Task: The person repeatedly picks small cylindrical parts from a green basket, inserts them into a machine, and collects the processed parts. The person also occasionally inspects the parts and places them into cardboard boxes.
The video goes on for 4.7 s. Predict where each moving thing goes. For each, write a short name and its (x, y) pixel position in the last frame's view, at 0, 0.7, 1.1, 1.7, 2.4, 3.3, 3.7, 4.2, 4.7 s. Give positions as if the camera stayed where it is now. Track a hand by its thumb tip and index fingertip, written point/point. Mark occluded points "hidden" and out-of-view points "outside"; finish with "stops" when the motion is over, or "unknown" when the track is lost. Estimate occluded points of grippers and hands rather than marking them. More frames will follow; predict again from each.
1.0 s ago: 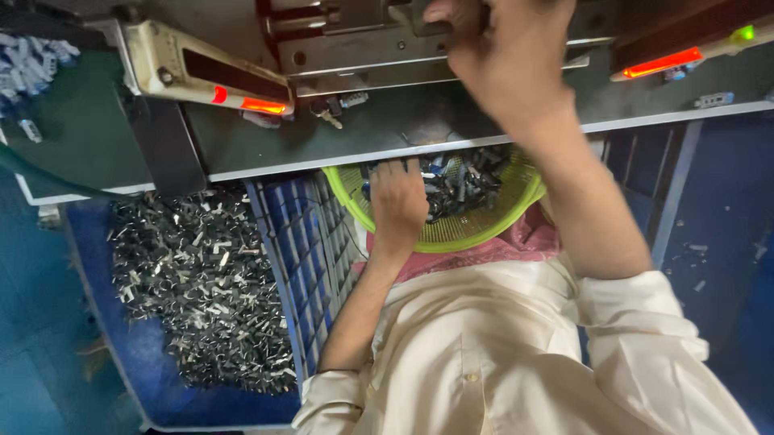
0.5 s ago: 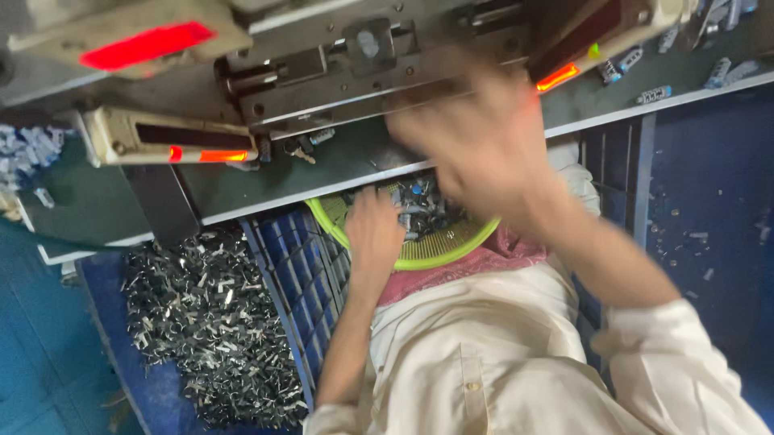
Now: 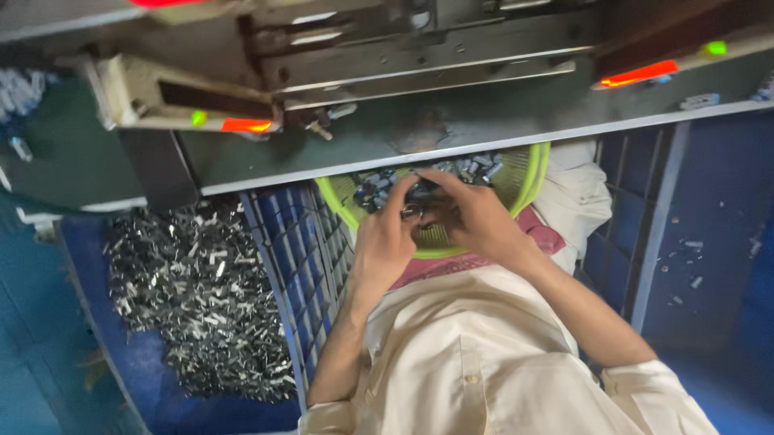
small metal lock cylinder: hidden hidden (450, 209) (433, 215) (472, 200) (428, 6) hidden hidden hidden
small metal lock cylinder: hidden hidden hidden hidden hidden hidden (466, 224) (487, 205) (426, 8)
black-headed keys on ring: hidden hidden (439, 220) (407, 215) hidden hidden hidden hidden hidden
left hand: (411, 220)/(412, 187) (403, 276)/(396, 243) (429, 254)/(421, 223) (422, 222)/(418, 208) (387, 260)/(386, 248) (417, 199)/(416, 188) (455, 229)/(450, 220) (372, 264)/(380, 264) (382, 197)/(381, 172)
right hand: (432, 219)/(426, 181) (447, 201)/(436, 182) (453, 189)/(456, 182) (442, 224)/(438, 203) (466, 208)/(481, 192) (496, 93)/(470, 83) (472, 224)/(489, 214) (499, 183)/(509, 185) (444, 5)/(423, 3)

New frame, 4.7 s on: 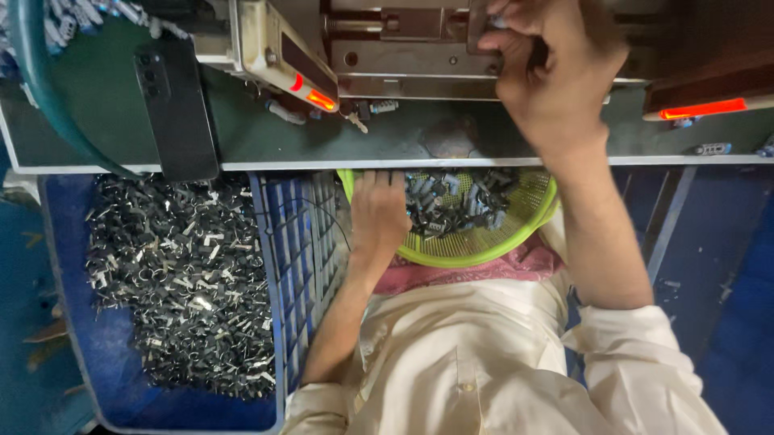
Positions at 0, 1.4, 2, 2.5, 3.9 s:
small metal lock cylinder: hidden (519, 57) (503, 22) (503, 22) hidden
small metal lock cylinder: hidden hidden hidden (466, 225) (512, 16)
left hand: (394, 200)/(398, 175) (388, 329)/(403, 311) (424, 220)/(428, 210) (449, 237)/(446, 206) (439, 246)/(430, 233)
right hand: (513, 21)/(501, 14) (531, 61)/(543, 49) (540, 152)/(525, 156) (477, 231)/(472, 217) (458, 225)/(457, 212)

